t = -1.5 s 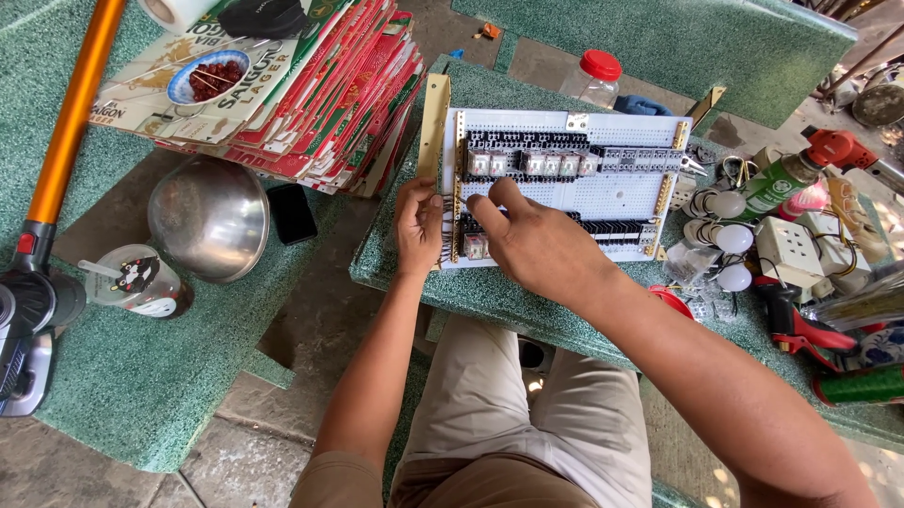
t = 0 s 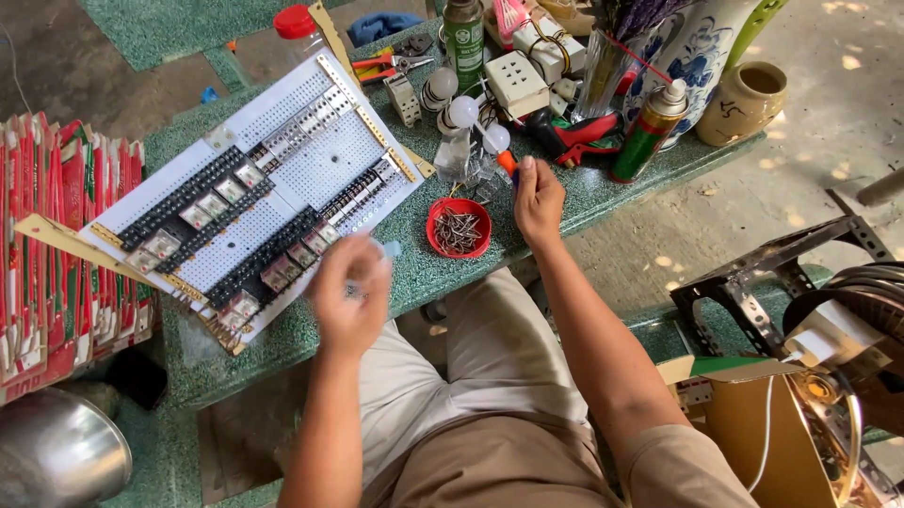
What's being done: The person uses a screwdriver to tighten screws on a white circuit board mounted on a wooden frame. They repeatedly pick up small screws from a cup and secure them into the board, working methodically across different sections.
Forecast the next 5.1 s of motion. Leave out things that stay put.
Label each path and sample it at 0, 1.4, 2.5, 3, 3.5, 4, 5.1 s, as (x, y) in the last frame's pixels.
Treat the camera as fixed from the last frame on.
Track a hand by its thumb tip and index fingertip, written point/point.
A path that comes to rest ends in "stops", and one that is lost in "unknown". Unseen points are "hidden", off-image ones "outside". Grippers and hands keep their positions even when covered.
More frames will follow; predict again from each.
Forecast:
orange and blue screwdriver: (506, 161) (495, 163) (396, 216) (553, 100) (422, 274) (400, 354) (195, 416)
short thin wire piece: hidden hidden (356, 352) (342, 387) (357, 397) (374, 409) hidden
left hand: (376, 260)/(375, 242) (409, 248)/(406, 239) (362, 360)/(360, 358) (344, 386)/(334, 383) (364, 394)/(361, 392) (361, 430)/(344, 428) (200, 445)/(209, 442)
right hand: (531, 159)/(514, 176) (521, 157)/(514, 170) (377, 235)/(384, 232) (519, 124)/(524, 125) (389, 309)/(428, 307) (399, 391)/(392, 383) (181, 441)/(198, 427)

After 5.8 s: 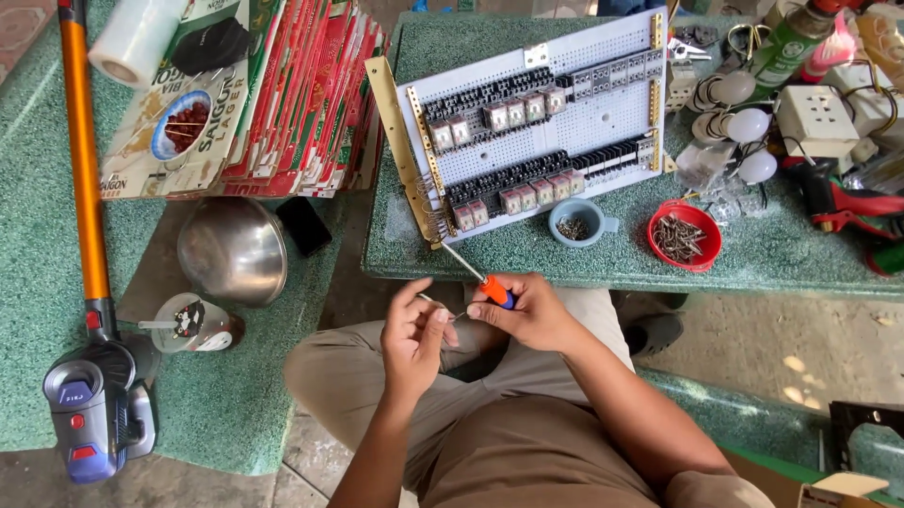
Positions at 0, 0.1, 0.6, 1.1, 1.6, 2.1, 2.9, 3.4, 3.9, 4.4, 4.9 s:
orange and blue screwdriver: (490, 286) (486, 277) (511, 261) (522, 264) (521, 264) (524, 265) (523, 266) (520, 269) (520, 270) (520, 273) (514, 254)
short thin wire piece: (439, 306) (434, 295) hidden hidden hidden (391, 168) hidden hidden hidden hidden hidden
left hand: (438, 311)/(426, 280) (431, 307)/(401, 283) (432, 243)/(434, 241) (411, 182)/(411, 177) (416, 178)/(416, 176) (415, 176)/(419, 174) (424, 179)/(424, 177) (424, 178)/(416, 176) (429, 178)/(421, 177) (425, 184)/(426, 178) (422, 184)/(425, 180)
right hand: (467, 309)/(475, 311) (462, 295)/(467, 299) (487, 272)/(488, 273) (498, 275)/(500, 280) (498, 274)/(500, 280) (502, 273)/(504, 279) (501, 274)/(503, 280) (500, 276)/(502, 282) (500, 277)/(501, 283) (499, 281)/(501, 286) (522, 276)/(513, 238)

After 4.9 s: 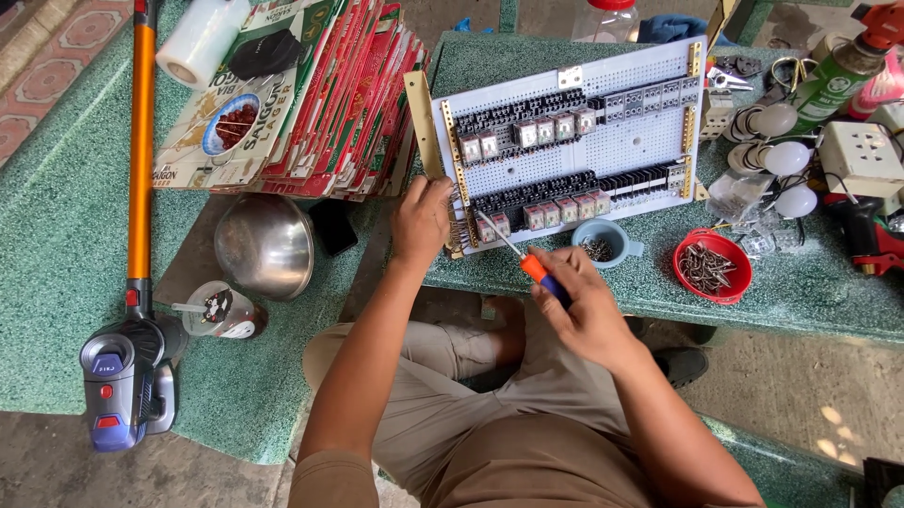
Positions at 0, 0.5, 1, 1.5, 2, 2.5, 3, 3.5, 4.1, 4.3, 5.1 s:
orange and blue screwdriver: (533, 267) (498, 206) (490, 201) (479, 203) hidden hidden hidden hidden hidden hidden hidden
right hand: (539, 289)/(533, 251) (504, 217)/(506, 216) (495, 213)/(497, 211) (488, 222)/(482, 219) (480, 221)/(478, 206) (472, 221)/(475, 195) (469, 224)/(464, 194) (470, 215)/(468, 185) (479, 218)/(468, 204) (478, 214)/(478, 205) (476, 223)/(471, 202)

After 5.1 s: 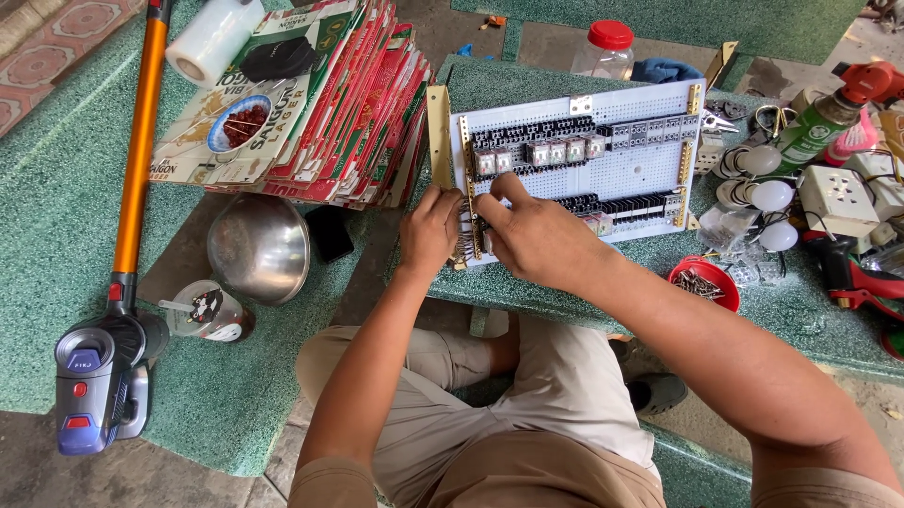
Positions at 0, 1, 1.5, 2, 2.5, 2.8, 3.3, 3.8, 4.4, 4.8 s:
left hand: (460, 200)/(462, 196) (458, 200)/(460, 197) (459, 200)/(461, 196) (456, 201)/(460, 197) (458, 200)/(459, 196) (458, 197)/(457, 195) (458, 191)/(425, 165) (460, 196)/(418, 165) (462, 196)/(460, 181) (436, 199)/(426, 189)
right hand: (490, 233)/(487, 212) (494, 228)/(493, 208) (486, 230)/(489, 202) (488, 222)/(485, 183) (492, 228)/(495, 222) (495, 225)/(501, 230) (493, 232)/(498, 224) (493, 221)/(502, 211) (488, 232)/(496, 236) (531, 266)/(538, 256)

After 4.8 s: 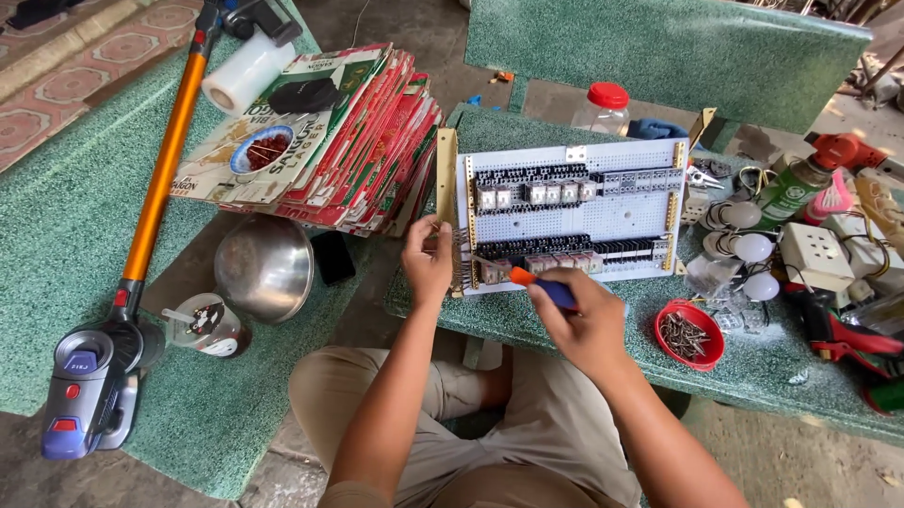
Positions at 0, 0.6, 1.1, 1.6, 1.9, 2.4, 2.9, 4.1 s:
orange and blue screwdriver: (521, 277) (575, 337) (565, 344) (562, 352) (556, 354) (562, 353) (562, 354) (636, 303)
left hand: (444, 228)/(435, 219) (457, 213)/(455, 207) (454, 228)/(465, 220) (443, 235)/(457, 222) (452, 228)/(456, 212) (457, 234)/(454, 221) (459, 230)/(464, 226) (424, 236)/(434, 243)
right hand: (529, 291)/(536, 282) (595, 347)/(594, 342) (583, 353)/(581, 348) (582, 360)/(580, 355) (575, 361)/(574, 357) (579, 361)/(578, 357) (578, 358)/(578, 352) (644, 311)/(651, 303)

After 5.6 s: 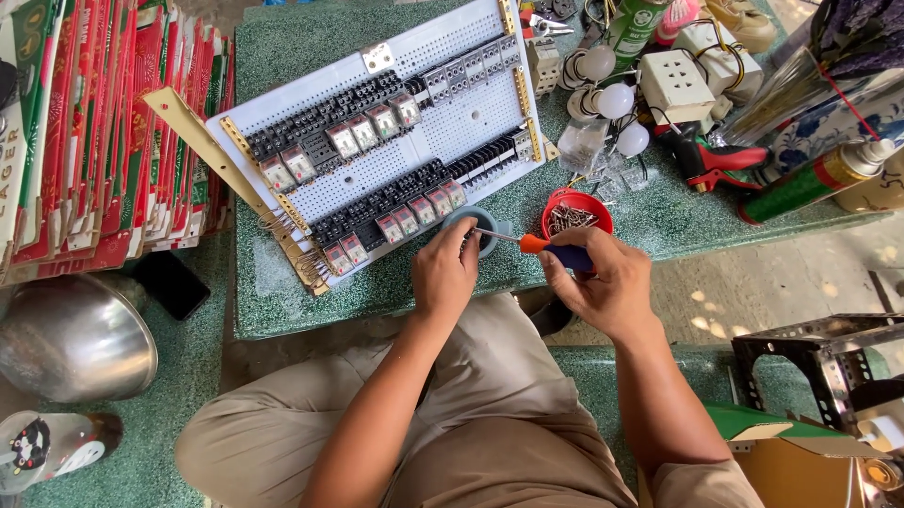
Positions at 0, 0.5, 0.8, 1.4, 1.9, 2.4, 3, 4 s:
orange and blue screwdriver: (533, 244) (546, 248) (560, 270) (527, 306) (472, 302) (313, 248) (299, 239) (294, 239)
left hand: (474, 232)/(473, 219) (482, 228)/(478, 223) (461, 255)/(462, 244) (432, 274)/(434, 270) (367, 284)/(352, 251) (260, 231)/(256, 213) stops
right hand: (545, 253)/(552, 240) (562, 254)/(568, 243) (585, 273)/(592, 266) (550, 313)/(562, 308) (489, 321)/(506, 307) (325, 255)/(329, 246) (314, 249)/(315, 238) (311, 249)/(310, 237)

